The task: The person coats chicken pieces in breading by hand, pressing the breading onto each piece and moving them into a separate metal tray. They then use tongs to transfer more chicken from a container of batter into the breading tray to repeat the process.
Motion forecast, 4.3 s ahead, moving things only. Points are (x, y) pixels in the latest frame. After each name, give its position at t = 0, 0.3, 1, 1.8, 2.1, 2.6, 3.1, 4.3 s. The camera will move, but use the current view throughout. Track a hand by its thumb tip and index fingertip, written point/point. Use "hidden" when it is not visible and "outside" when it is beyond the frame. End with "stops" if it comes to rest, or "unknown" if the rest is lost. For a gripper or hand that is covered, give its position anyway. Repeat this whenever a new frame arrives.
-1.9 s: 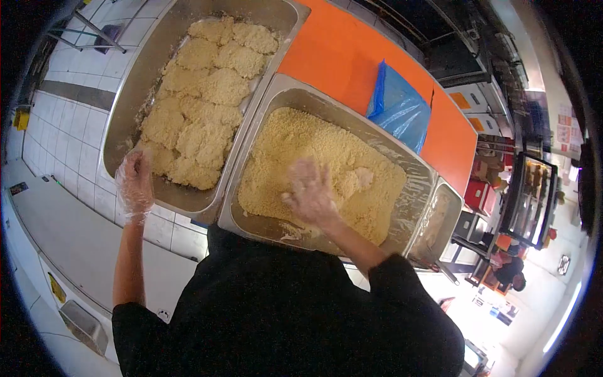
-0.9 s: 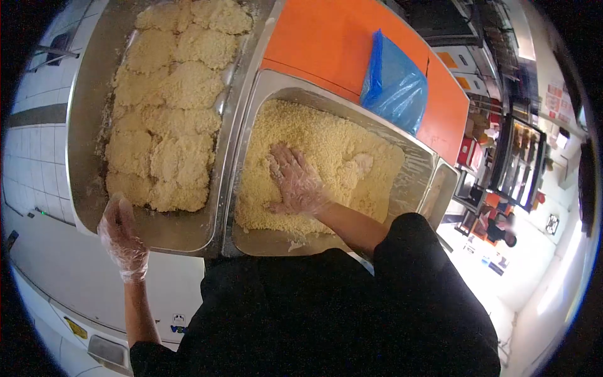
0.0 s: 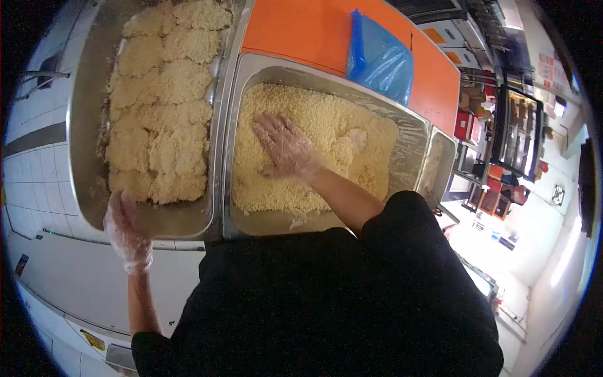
breaded chicken piece: hidden hidden (287, 142) (344, 170) (337, 160) (335, 170) (160, 146) (149, 126)
left hand: (127, 200)/(123, 190) (128, 203)/(122, 191) (125, 228)/(115, 215) (338, 201)/(330, 165) (332, 179)/(315, 152) (294, 177)/(296, 143) (89, 155)/(124, 118) (133, 162)/(133, 134)
right hand: (261, 170)/(257, 125) (262, 181)/(260, 137) (276, 162)/(279, 134) (357, 190)/(353, 165) (370, 168)/(373, 160) (348, 195)/(353, 168) (169, 189)/(165, 155) (174, 152)/(179, 142)

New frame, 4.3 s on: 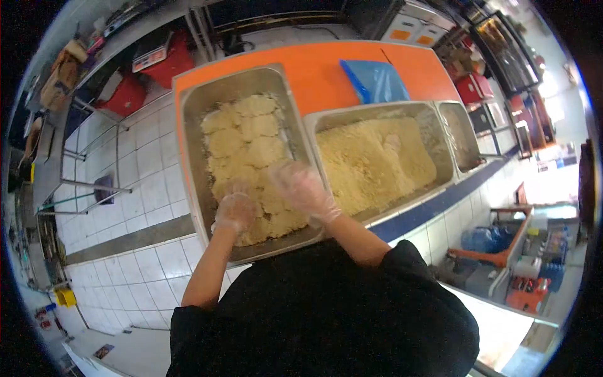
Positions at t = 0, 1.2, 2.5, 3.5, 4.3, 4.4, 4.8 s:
breaded chicken piece: (253, 184) (237, 182) stops
left hand: (250, 208)/(244, 190) (289, 212)/(276, 205) (288, 211)/(279, 205) (296, 224)/(286, 213) (408, 150)/(397, 142) (406, 143)/(395, 141) (398, 150)/(381, 143)
right hand: (287, 178)/(288, 173) (389, 151)/(389, 134) (373, 158)/(369, 134) (397, 142)/(396, 135) (417, 143)/(406, 130) (411, 140)/(402, 130) (405, 148)/(393, 145)

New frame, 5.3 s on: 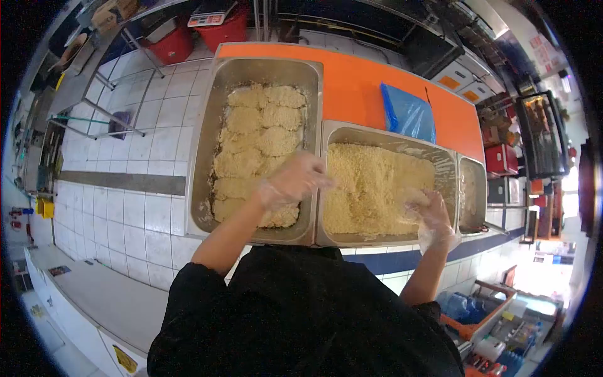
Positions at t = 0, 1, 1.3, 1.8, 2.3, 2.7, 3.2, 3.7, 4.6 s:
breaded chicken piece: (372, 193) (277, 161) (280, 147) (281, 160) (281, 160) (281, 160) (281, 160) (281, 160) hidden
left hand: (334, 180)/(319, 183) (264, 163)/(268, 151) (284, 182)/(290, 164) (291, 183)/(291, 165) (375, 216)/(373, 210) (403, 184)/(398, 179) (411, 170)/(407, 160) (403, 174)/(408, 165) (422, 182)/(419, 175)
right hand: (405, 203)/(416, 187) (293, 159)/(299, 155) (358, 156)/(365, 154) (377, 190)/(376, 187) (406, 209)/(403, 196) (409, 173)/(397, 175) (418, 178)/(399, 172) (421, 188)/(400, 175) (443, 187)/(433, 176)

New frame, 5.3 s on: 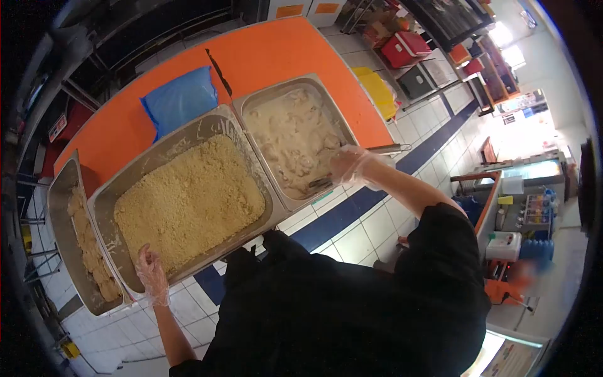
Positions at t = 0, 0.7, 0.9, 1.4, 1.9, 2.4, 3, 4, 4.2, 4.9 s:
metal tongs with red grips: (330, 178) (317, 144) (302, 152) (305, 159) (300, 154) (339, 127) (301, 132) (340, 123) (354, 115) (315, 140)
right hand: (338, 176)/(344, 171) (334, 146)/(340, 140) (319, 155)/(325, 147) (327, 165)/(332, 162) (320, 160)/(324, 151) (353, 141)/(353, 138) (319, 134)/(322, 129) (361, 123)/(361, 118) (373, 121)/(372, 113) (339, 149)/(335, 139)

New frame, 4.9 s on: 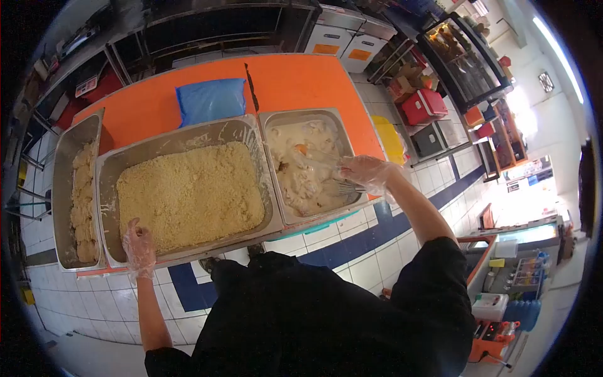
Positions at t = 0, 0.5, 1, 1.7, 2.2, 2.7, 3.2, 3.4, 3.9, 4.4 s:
metal tongs with red grips: (325, 165) (321, 168) (335, 156) (323, 164) (353, 165) (328, 169) (358, 154) (306, 188) (352, 166) (344, 177)
right hand: (344, 178)/(342, 170) (330, 187)/(324, 177) (345, 170)/(349, 168) (340, 180)/(344, 179) (367, 179)/(366, 180) (338, 179)/(342, 180) (371, 174)/(372, 172) (322, 199)/(329, 199) (366, 187)/(362, 194) (352, 186)/(356, 183)

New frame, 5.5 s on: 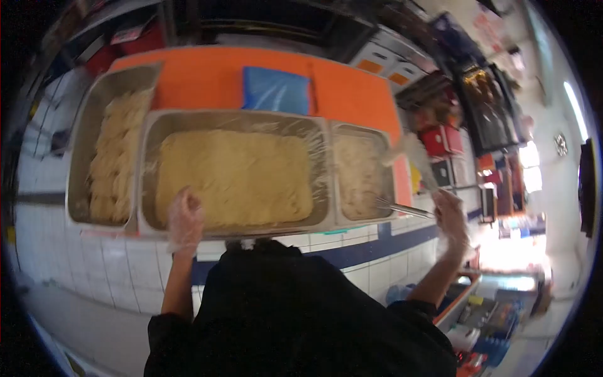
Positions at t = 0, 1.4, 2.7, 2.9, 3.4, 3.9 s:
metal tongs with red grips: (425, 171) (349, 149) (393, 181) (384, 178) (397, 169) (402, 184)
battered chicken piece: (396, 153) (241, 176) stops
left hand: (194, 203)/(187, 188) (178, 203)/(176, 189) (174, 201)/(171, 188) stops
right hand: (433, 197)/(431, 192) (359, 157)/(360, 151) (406, 193)/(407, 191) (397, 191)/(398, 188) (410, 178)/(408, 174) (415, 188)/(412, 179)

